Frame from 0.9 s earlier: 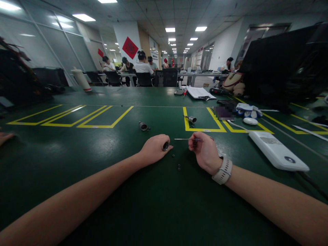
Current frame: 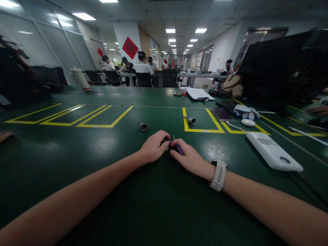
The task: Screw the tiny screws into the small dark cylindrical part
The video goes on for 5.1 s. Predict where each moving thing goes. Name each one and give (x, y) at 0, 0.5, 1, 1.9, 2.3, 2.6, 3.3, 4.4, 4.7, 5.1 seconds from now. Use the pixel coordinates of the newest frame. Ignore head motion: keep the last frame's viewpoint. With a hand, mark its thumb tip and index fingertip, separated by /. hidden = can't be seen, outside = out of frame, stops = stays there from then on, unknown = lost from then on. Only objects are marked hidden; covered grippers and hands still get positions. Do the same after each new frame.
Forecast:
dark cylindrical metal part with shaft: (166, 144) hidden hidden (158, 134) (153, 142) (153, 142) (158, 143) (175, 157) (182, 166) (185, 172)
purple-handled screwdriver: (179, 148) (174, 154) (172, 157) (206, 180) (226, 184) (211, 183) (213, 187) (231, 244) (225, 230) (216, 225)
tiny ring-shaped screw: hidden hidden hidden (188, 218) (188, 218) (188, 218) (188, 218) (186, 192) (186, 177) (188, 179)
left hand: (169, 141)/(170, 142) (171, 146)/(167, 149) (168, 149)/(165, 150) (154, 119)/(163, 126) (148, 131)/(159, 135) (148, 132)/(159, 135) (155, 137)/(163, 136) (177, 161)/(179, 149) (184, 172)/(185, 156) (188, 179)/(190, 164)
right hand: (171, 151)/(170, 147) (165, 163)/(164, 150) (162, 168)/(164, 145) (191, 189)/(193, 179) (200, 179)/(218, 189) (197, 219)/(208, 186) (208, 167)/(197, 191) (205, 226)/(200, 231) (203, 216)/(200, 215) (196, 207)/(196, 210)

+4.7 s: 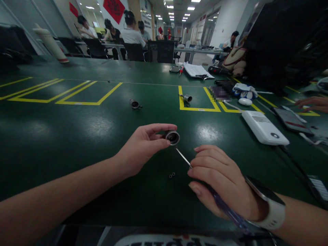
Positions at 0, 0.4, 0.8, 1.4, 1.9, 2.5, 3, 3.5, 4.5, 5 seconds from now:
dark cylindrical metal part with shaft: (173, 137) (176, 143) (174, 144) (175, 146) (171, 138) (170, 129) (170, 132) (175, 142) (169, 139) (169, 133)
purple-handled screwdriver: (215, 195) (205, 190) (208, 195) (206, 192) (226, 159) (208, 163) (211, 184) (207, 180) (219, 176) (206, 166)
tiny ring-shaped screw: (173, 174) (173, 174) (173, 174) (173, 174) (173, 174) (175, 174) (177, 151) hidden hidden hidden
left hand: (174, 143)/(177, 128) (179, 150)/(181, 134) (178, 148)/(181, 137) (179, 147)/(182, 138) (176, 141)/(176, 130) (172, 133)/(174, 126) (173, 134)/(173, 124) (180, 147)/(181, 133) (176, 140)/(174, 130) (173, 137)/(169, 125)
right hand: (193, 183)/(189, 182) (185, 176)/(185, 178) (184, 178)/(183, 179) (183, 174)/(183, 176) (198, 153)/(201, 169) (185, 158)/(191, 177) (190, 171)/(191, 179) (187, 166)/(186, 169) (189, 167)/(191, 181) (182, 164)/(188, 183)

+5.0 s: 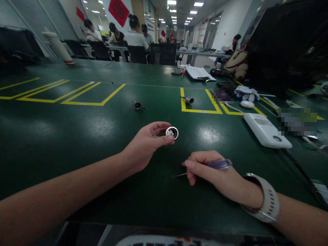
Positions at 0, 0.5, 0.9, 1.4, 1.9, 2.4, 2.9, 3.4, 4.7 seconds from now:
dark cylindrical metal part with shaft: (172, 133) (170, 134) (174, 137) (173, 136) (174, 137) (174, 139) (179, 148) (177, 150) (164, 115)
purple-handled screwdriver: (207, 167) (204, 196) (214, 187) (205, 164) (215, 196) (215, 205) (209, 193) (209, 197) (189, 120)
tiny ring-shaped screw: (172, 177) (172, 166) (172, 159) (173, 159) (177, 156) (182, 152) hidden hidden hidden
left hand: (176, 138)/(172, 126) (175, 137)/(172, 127) (178, 140)/(176, 131) (176, 139)/(174, 130) (178, 139)/(177, 129) (178, 141)/(180, 131) (182, 150)/(187, 141) (180, 149)/(186, 142) (172, 120)/(166, 118)
right hand: (184, 164)/(190, 183) (183, 187)/(186, 198) (191, 173)/(191, 183) (185, 157)/(187, 172) (190, 176)/(197, 193) (191, 183)/(193, 193) (187, 173)/(188, 178) (185, 175)/(188, 182) (179, 115)/(175, 122)

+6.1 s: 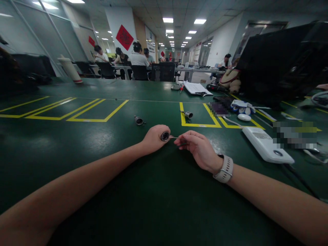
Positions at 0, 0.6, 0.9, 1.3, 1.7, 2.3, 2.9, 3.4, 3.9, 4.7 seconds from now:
right hand: (183, 136)/(182, 139) (182, 138)/(177, 142) (183, 135)/(181, 139) (180, 139)/(175, 141) (183, 135)/(179, 138) (182, 137)/(178, 140) (179, 140)/(175, 142) (183, 135)/(180, 137) (184, 134)/(181, 139) (184, 135)/(183, 140)

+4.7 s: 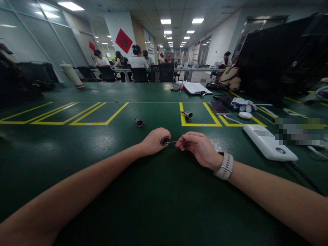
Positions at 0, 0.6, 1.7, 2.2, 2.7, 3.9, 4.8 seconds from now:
right hand: (182, 136)/(181, 140) (179, 140)/(176, 145) (182, 138)/(177, 144) (181, 137)/(178, 141) (179, 140)/(175, 145) (184, 136)/(183, 141) (182, 138)/(177, 145)

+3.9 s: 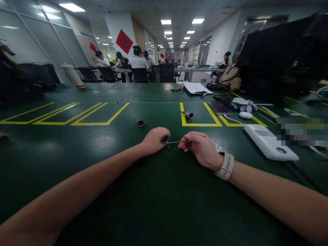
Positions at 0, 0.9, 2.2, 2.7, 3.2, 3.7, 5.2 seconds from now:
dark cylindrical metal part with shaft: (165, 139) (165, 139) (165, 141) (166, 142) (166, 142) (167, 141) (162, 161)
purple-handled screwdriver: (186, 141) (186, 141) (183, 142) (186, 142) (185, 142) (188, 141) (193, 135)
left hand: (166, 140)/(167, 142) (167, 140)/(167, 141) (167, 141)/(168, 143) (167, 140)/(167, 143) (166, 140)/(168, 144) (168, 140)/(168, 142) (189, 186)/(185, 187)
right hand: (185, 135)/(183, 141) (182, 138)/(178, 144) (182, 135)/(178, 141) (182, 139)/(177, 146) (184, 135)/(181, 141) (187, 135)/(186, 142) (191, 130)/(190, 134)

